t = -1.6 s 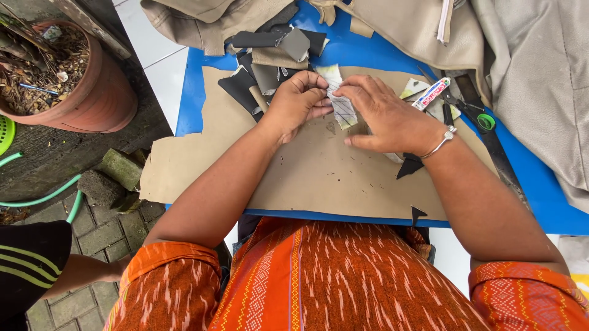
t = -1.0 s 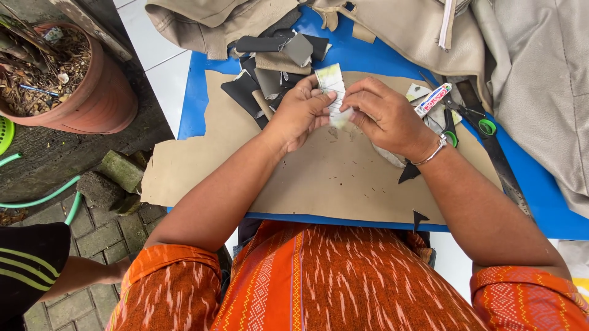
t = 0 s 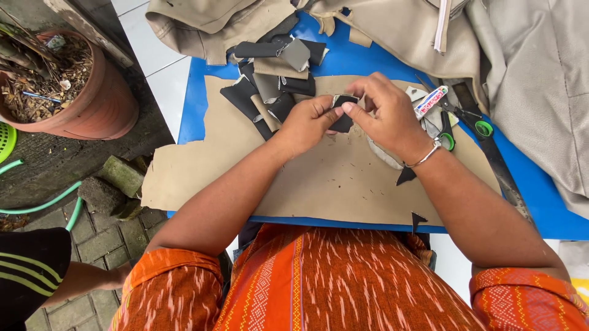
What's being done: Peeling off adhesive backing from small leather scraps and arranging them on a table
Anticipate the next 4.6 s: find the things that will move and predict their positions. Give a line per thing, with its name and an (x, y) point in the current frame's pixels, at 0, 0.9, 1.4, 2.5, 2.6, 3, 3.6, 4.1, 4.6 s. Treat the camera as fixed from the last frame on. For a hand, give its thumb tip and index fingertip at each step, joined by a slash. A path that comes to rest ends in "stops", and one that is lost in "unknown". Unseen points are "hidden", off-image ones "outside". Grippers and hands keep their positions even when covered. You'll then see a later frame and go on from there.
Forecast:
black leather strip with white lined backing: (343, 112) (346, 100) (346, 103) (382, 77) (382, 77) (382, 77) (381, 81) stops
small gray leather scrap: (295, 54) (295, 54) (295, 54) (337, 90) (337, 91) (343, 100) (355, 100) (344, 116) (339, 125)
left hand: (340, 109)/(339, 117) (345, 117)/(342, 124) (346, 114)/(342, 121) (346, 105)/(334, 71) (346, 106)/(331, 73) (344, 107)/(331, 96) (351, 112)/(343, 110) (344, 117)/(345, 114) (343, 105)/(343, 90)
right hand: (347, 102)/(350, 95) (353, 98)/(349, 88) (354, 101)/(348, 93) (347, 101)/(344, 85) (350, 101)/(347, 87) (356, 90)/(349, 89) (365, 89)/(361, 88) (385, 81)/(394, 64) (375, 94)/(376, 63)

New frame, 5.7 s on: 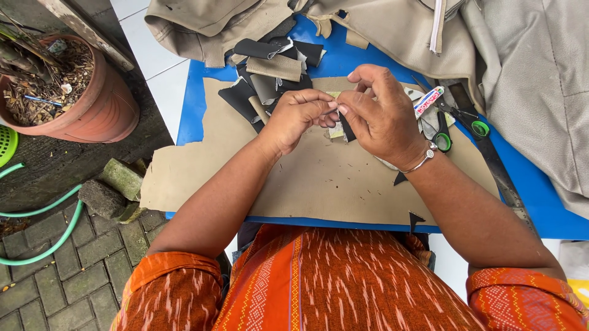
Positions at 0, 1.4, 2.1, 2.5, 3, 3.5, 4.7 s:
black leather strip with white lined backing: (343, 120) (320, 90) (336, 105) (345, 101) (371, 74) hidden (383, 67)
small gray leather scrap: (335, 131) (335, 131) (335, 131) (335, 131) (350, 94) hidden hidden
black leather scrap with checked backing: (257, 49) (257, 49) (257, 49) (258, 47) (259, 46) (348, 96) (344, 87)
left hand: (336, 105)/(339, 104) (301, 69)/(306, 69) (317, 76)/(324, 75) (289, 60)/(278, 34) (263, 55)/(264, 50) (327, 88)/(331, 86) (321, 88)/(323, 88)
right hand: (344, 101)/(340, 100) (348, 102)/(344, 104) (343, 108)/(348, 97) (348, 106)/(349, 100) (352, 112)/(349, 102) (350, 93)/(349, 75) (363, 90)/(359, 90)

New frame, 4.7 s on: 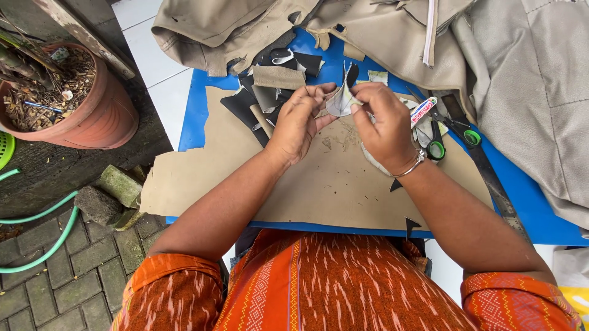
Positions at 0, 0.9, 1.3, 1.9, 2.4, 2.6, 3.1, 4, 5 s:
black leather scrap with checked backing: (342, 97) (376, 91) (368, 92) (372, 78) (372, 78) (372, 78) (372, 78) hidden hidden
beige leather scrap: (279, 78) (279, 78) (291, 84) (325, 86) (336, 99) (338, 98) (336, 90) (347, 88) (370, 98)
black leather scrap with plain white backing: hidden hidden hidden (291, 68) (291, 68) (291, 68) (291, 68) (291, 68) (302, 60)
left hand: (320, 98)/(322, 98) (294, 86)/(282, 65) (297, 93)/(284, 72) (321, 96)/(316, 85) (314, 88)/(330, 95) (322, 100)/(327, 100) (333, 110)/(329, 109) (334, 109)/(338, 99) (291, 82)/(296, 65)
right hand: (359, 100)/(356, 100) (386, 85)/(401, 61) (370, 91)/(371, 83) (341, 109)/(345, 81) (366, 91)/(367, 89) (371, 87)/(372, 85) (345, 110)/(353, 95) (378, 87)/(384, 77) (393, 91)/(383, 81)

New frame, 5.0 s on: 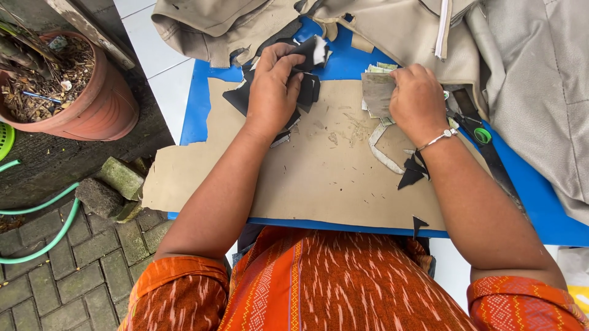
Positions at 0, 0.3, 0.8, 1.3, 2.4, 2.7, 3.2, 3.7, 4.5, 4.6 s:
beige leather scrap: (381, 94) (410, 78) stops
black leather scrap with plain white backing: (309, 52) (332, 70) (340, 90) (339, 88) (371, 86) (377, 93) (376, 81) (385, 81) stops
black leather scrap with checked backing: hidden hidden hidden hidden hidden (306, 119) (306, 119) (306, 119) (313, 108) (323, 90)
left hand: (297, 75)/(302, 58) (316, 81)/(325, 74) (335, 107)/(337, 75) (332, 104)/(330, 71) (337, 119)/(341, 92) (325, 93)/(329, 75) (315, 80)/(318, 70) (308, 74)/(315, 66) (315, 78)/(318, 67) (334, 100)/(331, 78)
right hand: (402, 86)/(392, 75) (362, 94)/(365, 62) (348, 104)/(348, 106) (353, 101)/(353, 99) (408, 61)/(408, 59) (400, 64)/(390, 60) (366, 112)/(365, 100) (328, 119)/(327, 117) (321, 107)/(326, 105) (331, 100)/(334, 103)

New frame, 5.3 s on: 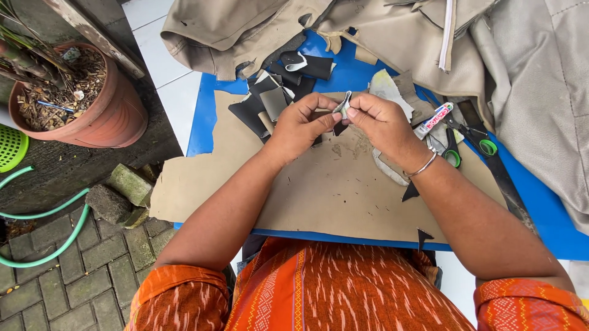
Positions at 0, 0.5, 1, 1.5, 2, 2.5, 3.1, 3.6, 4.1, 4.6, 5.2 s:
black leather scrap with checked backing: (342, 110) (343, 110) (381, 101) (387, 98) (387, 98) (387, 98) (387, 98) (387, 98) hidden hidden hidden
small black leather scrap with checked backing: hidden (318, 145) (318, 145) (316, 138) (336, 120) (341, 111) (342, 115) (343, 117) (376, 91) (385, 99) (390, 86)
black leather scrap with white and yellow backing: (294, 62) (294, 62) (294, 62) (294, 62) (294, 62) (294, 62) (294, 62) (294, 62) (294, 62) (294, 61) (345, 108)
left hand: (340, 117)/(337, 109) (325, 105)/(328, 105) (327, 126)/(332, 113) (306, 149)/(329, 125) (336, 128)/(332, 94) (337, 108)/(331, 106) (334, 113)/(336, 117) (321, 105)/(318, 113) (317, 94)/(318, 87) (305, 85)/(291, 64) (341, 109)/(349, 108)
right hand: (349, 108)/(347, 116) (375, 86)/(360, 82) (399, 80)/(394, 68) (384, 85)/(381, 59) (345, 117)/(345, 109) (347, 117)/(350, 93) (348, 117)/(352, 98) (372, 114)/(369, 96) (389, 86)/(385, 78) (398, 88)/(399, 84) (357, 107)/(352, 104)

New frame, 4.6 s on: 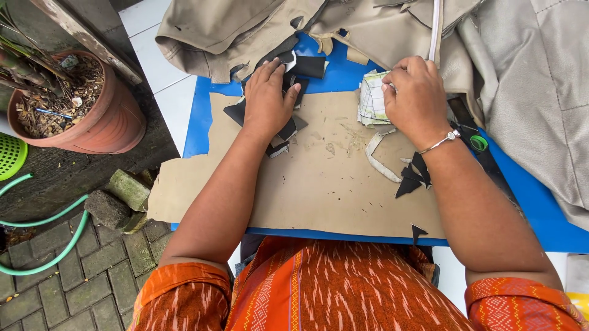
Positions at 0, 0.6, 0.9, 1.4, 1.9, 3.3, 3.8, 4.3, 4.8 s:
small black leather scrap with checked backing: (375, 97) (377, 83) (377, 83) hidden hidden hidden hidden hidden hidden
black leather scrap with white and yellow backing: (286, 62) (335, 105) (333, 94) (349, 89) (377, 91) hidden hidden hidden hidden
gray leather scrap with white backing: hidden hidden hidden hidden (307, 120) (349, 90) (375, 92) (381, 86) (381, 86)
black leather scrap with white edge: hidden (262, 96) (262, 96) (262, 96) (262, 96) (262, 96) (283, 102) (312, 111) (337, 106)
left hand: (297, 85)/(283, 64) (331, 106)/(339, 105) (325, 102)/(324, 89) (324, 109)/(324, 82) (315, 138)/(320, 108) (332, 122)/(327, 114) (297, 117)/(278, 77) (305, 100)/(298, 69) (342, 121)/(330, 103)
right hand: (388, 86)/(389, 82) (346, 103)/(341, 101) (332, 115)/(331, 112) (358, 97)/(360, 85) (381, 100)/(387, 88) (363, 90)/(363, 83) (390, 75)/(388, 69) (332, 117)/(334, 97) (343, 104)/(344, 103)

